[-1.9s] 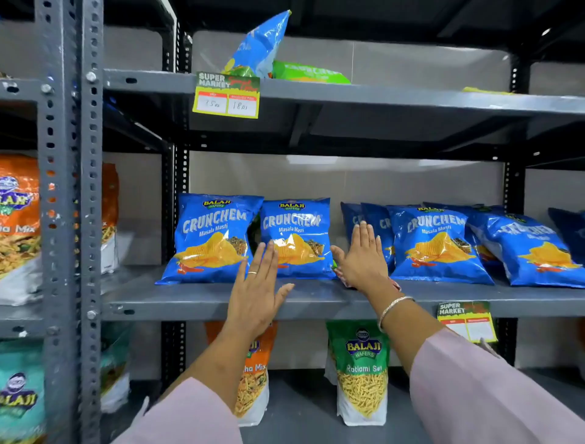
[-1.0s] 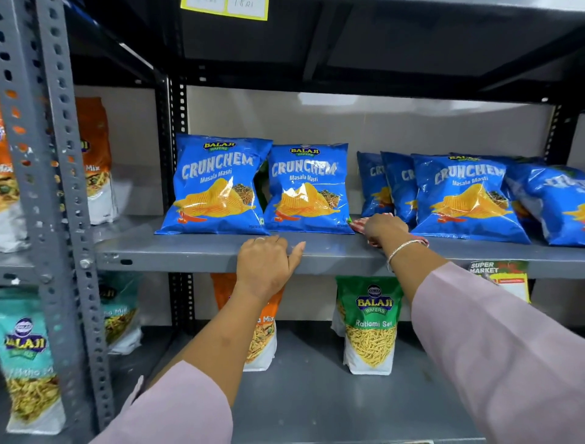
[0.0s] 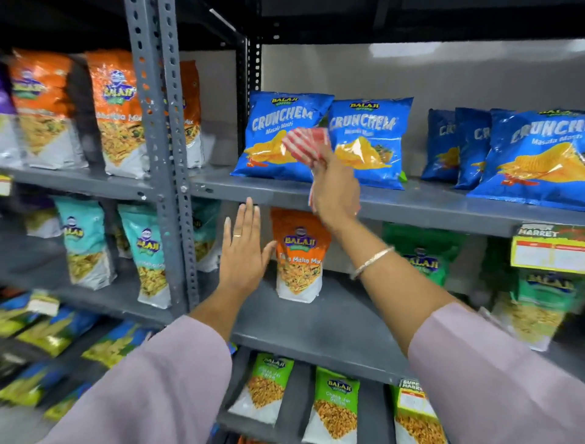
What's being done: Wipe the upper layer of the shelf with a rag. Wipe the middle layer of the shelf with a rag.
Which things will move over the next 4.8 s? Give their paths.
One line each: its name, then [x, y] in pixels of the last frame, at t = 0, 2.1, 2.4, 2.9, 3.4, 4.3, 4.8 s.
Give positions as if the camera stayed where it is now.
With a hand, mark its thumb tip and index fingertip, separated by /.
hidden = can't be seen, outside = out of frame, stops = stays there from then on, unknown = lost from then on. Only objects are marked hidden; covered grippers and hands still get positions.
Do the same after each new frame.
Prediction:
red and white checked rag: [311, 154] [244, 293] [235, 330] [237, 299] [256, 273] [233, 311] [245, 314]
left hand: [272, 239]/[252, 211] [205, 240]/[185, 211] [214, 237]/[195, 208] [211, 239]/[190, 210] stops
right hand: [320, 162]/[320, 142] [225, 291]/[224, 280] [241, 331]/[233, 327] [225, 307]/[228, 293] [242, 277]/[250, 262] [222, 312]/[229, 300] [237, 321]/[243, 302]

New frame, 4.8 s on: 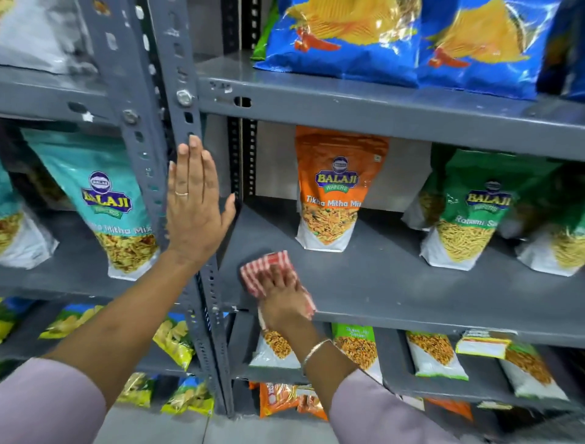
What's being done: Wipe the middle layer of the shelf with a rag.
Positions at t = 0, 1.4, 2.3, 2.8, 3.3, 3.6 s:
red and white checked rag: [274, 279] [394, 279] [374, 225] [402, 309] [383, 279] [384, 247]
left hand: [228, 185]/[198, 145] [354, 291]/[329, 263] [354, 300]/[334, 283] [353, 304]/[334, 290] stops
right hand: [267, 290]/[267, 263] [395, 276]/[380, 265] [372, 235]/[358, 218] [408, 312]/[391, 296] [382, 289]/[374, 265] [378, 248]/[378, 232]

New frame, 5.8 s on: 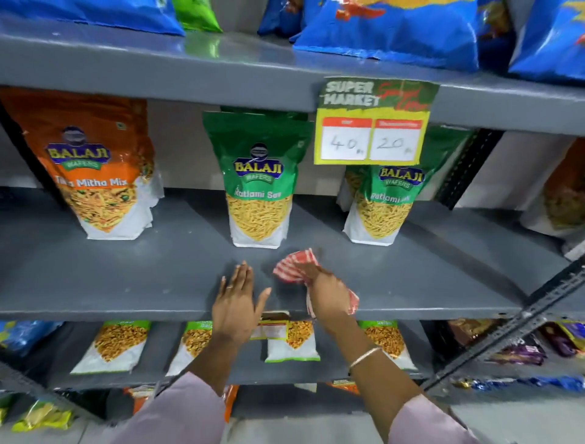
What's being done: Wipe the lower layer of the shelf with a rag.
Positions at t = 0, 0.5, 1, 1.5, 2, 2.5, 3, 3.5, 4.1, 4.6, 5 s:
red and white checked rag: [306, 276] [319, 220] [311, 225] [336, 275] [336, 279] [337, 269] [348, 272] [434, 270] [468, 259] [425, 212] [417, 233]
left hand: [267, 282]/[246, 290] [264, 291]/[247, 282] [261, 295]/[245, 283] [259, 296]/[246, 288] [259, 295]/[246, 284] [261, 293]/[248, 277] [260, 295]/[244, 291] [404, 279]/[368, 283] [410, 287]/[372, 284] [404, 286]/[371, 284] [402, 298]/[373, 281]
right hand: [317, 273]/[310, 257] [314, 233]/[318, 208] [301, 220]/[292, 213] [334, 267]/[315, 261] [334, 283]/[330, 264] [333, 277]/[328, 255] [350, 279]/[349, 259] [432, 277]/[425, 252] [431, 263]/[440, 267] [420, 219]/[412, 201] [416, 237]/[406, 222]

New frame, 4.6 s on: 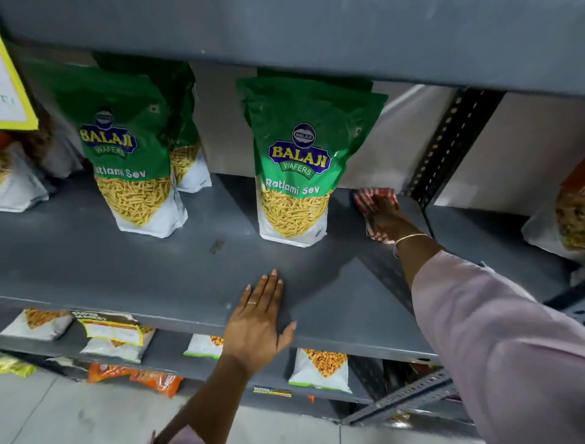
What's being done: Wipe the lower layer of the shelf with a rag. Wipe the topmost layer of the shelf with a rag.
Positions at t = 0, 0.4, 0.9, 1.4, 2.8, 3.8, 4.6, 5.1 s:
red and white checked rag: [378, 209] [356, 235] [383, 328] [339, 343] [337, 296] [439, 277] [349, 315] [323, 293]
left hand: [290, 304]/[271, 293] [288, 318]/[270, 290] [289, 320]/[271, 297] [288, 320]/[270, 292] [282, 320]/[264, 300] [291, 307]/[271, 293] [331, 291]/[327, 279] [315, 276]/[319, 256]
right hand: [368, 218]/[367, 193] [352, 240]/[345, 220] [366, 323]/[344, 318] [345, 345]/[328, 322] [345, 304]/[329, 281] [423, 286]/[441, 260] [355, 298]/[358, 296] [329, 278]/[329, 267]

